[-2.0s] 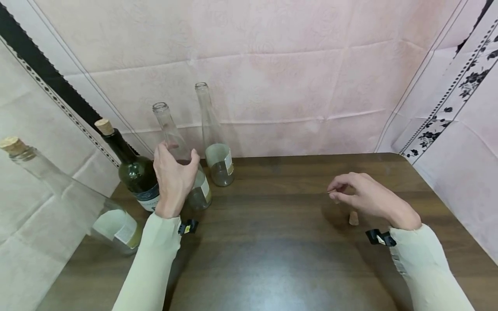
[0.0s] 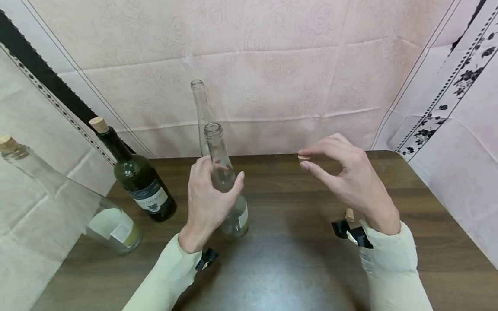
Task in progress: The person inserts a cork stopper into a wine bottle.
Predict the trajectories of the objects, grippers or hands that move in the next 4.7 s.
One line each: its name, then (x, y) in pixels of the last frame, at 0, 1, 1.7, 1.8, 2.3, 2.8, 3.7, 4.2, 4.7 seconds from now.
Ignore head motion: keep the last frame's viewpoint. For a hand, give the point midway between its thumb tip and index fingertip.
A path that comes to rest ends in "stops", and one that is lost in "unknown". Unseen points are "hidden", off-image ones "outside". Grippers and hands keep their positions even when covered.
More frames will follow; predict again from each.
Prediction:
clear glass wine bottle: (227, 186) (265, 201) (275, 205) (275, 206) (273, 206) (273, 206) (241, 201) (221, 198) (205, 190)
tan cork stopper: (303, 157) (285, 142) (280, 135) (279, 136) (277, 141) (276, 141) (234, 135) (208, 132) (188, 126)
left hand: (233, 173) (278, 191) (290, 200) (289, 200) (287, 200) (285, 198) (253, 190) (232, 186) (215, 180)
right hand: (299, 161) (284, 140) (278, 133) (276, 135) (276, 143) (275, 142) (294, 150) (303, 163) (313, 187)

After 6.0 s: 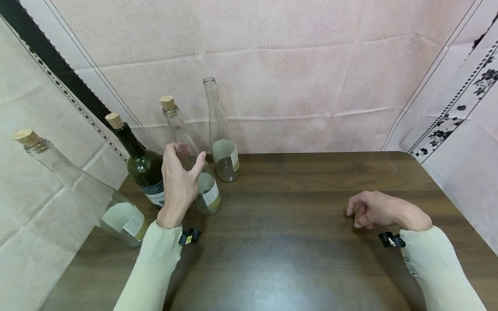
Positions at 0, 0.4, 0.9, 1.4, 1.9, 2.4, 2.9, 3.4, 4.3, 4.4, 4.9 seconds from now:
clear glass wine bottle: (192, 165) (188, 158) (186, 152) stops
clear glass wine bottle: (222, 137) (222, 137) (222, 137) (222, 137) (222, 137) (222, 137) (221, 137) (226, 142) (234, 151) (234, 153) (236, 162)
tan cork stopper: (167, 103) (165, 97) (163, 91) stops
left hand: (193, 150) (188, 143) (184, 135) (182, 129) (219, 127) (221, 126) (223, 130) (227, 135) (237, 145) (237, 147) (240, 158)
right hand: (351, 222) (359, 218) (359, 215) (355, 212) (350, 209) (350, 207) (351, 211) (347, 208) (341, 195) (341, 194) (338, 185)

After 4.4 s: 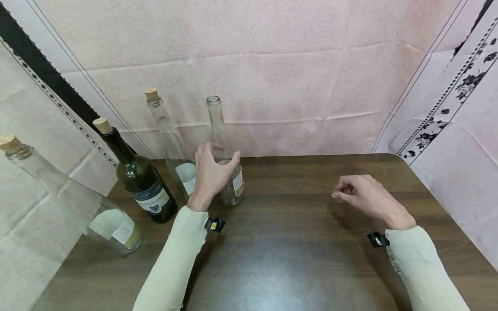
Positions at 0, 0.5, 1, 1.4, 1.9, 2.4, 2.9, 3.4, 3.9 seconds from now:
clear glass wine bottle: (226, 157) (227, 166) (230, 175) (235, 182) (247, 191) (261, 202) (273, 210) stops
tan cork stopper: (336, 190) (333, 182) (328, 175) (326, 167) (320, 162) (312, 158) (302, 149) (284, 143) (279, 142)
left hand: (230, 151) (232, 161) (235, 171) (241, 179) (253, 190) (268, 202) (280, 210) (283, 213) (284, 213)
right hand: (332, 196) (330, 187) (324, 181) (323, 172) (316, 168) (309, 159) (305, 145) (288, 144) (280, 142)

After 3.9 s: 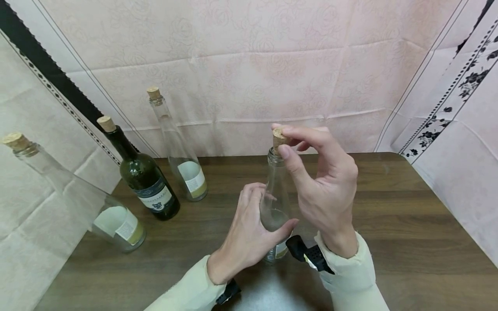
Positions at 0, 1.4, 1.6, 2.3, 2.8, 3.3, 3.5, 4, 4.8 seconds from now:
clear glass wine bottle: (275, 209) (272, 209) (267, 208) (251, 201) (241, 187) (236, 174) (233, 167) (230, 154) hidden
tan cork stopper: (279, 139) (274, 145) (266, 143) (243, 137) (230, 125) (224, 113) (220, 106) (218, 94) hidden
left hand: (285, 211) (281, 210) (276, 208) (260, 198) (249, 187) (243, 174) (239, 167) (229, 153) unknown
right hand: (280, 139) (279, 151) (282, 152) (302, 167) (311, 169) (315, 165) stops

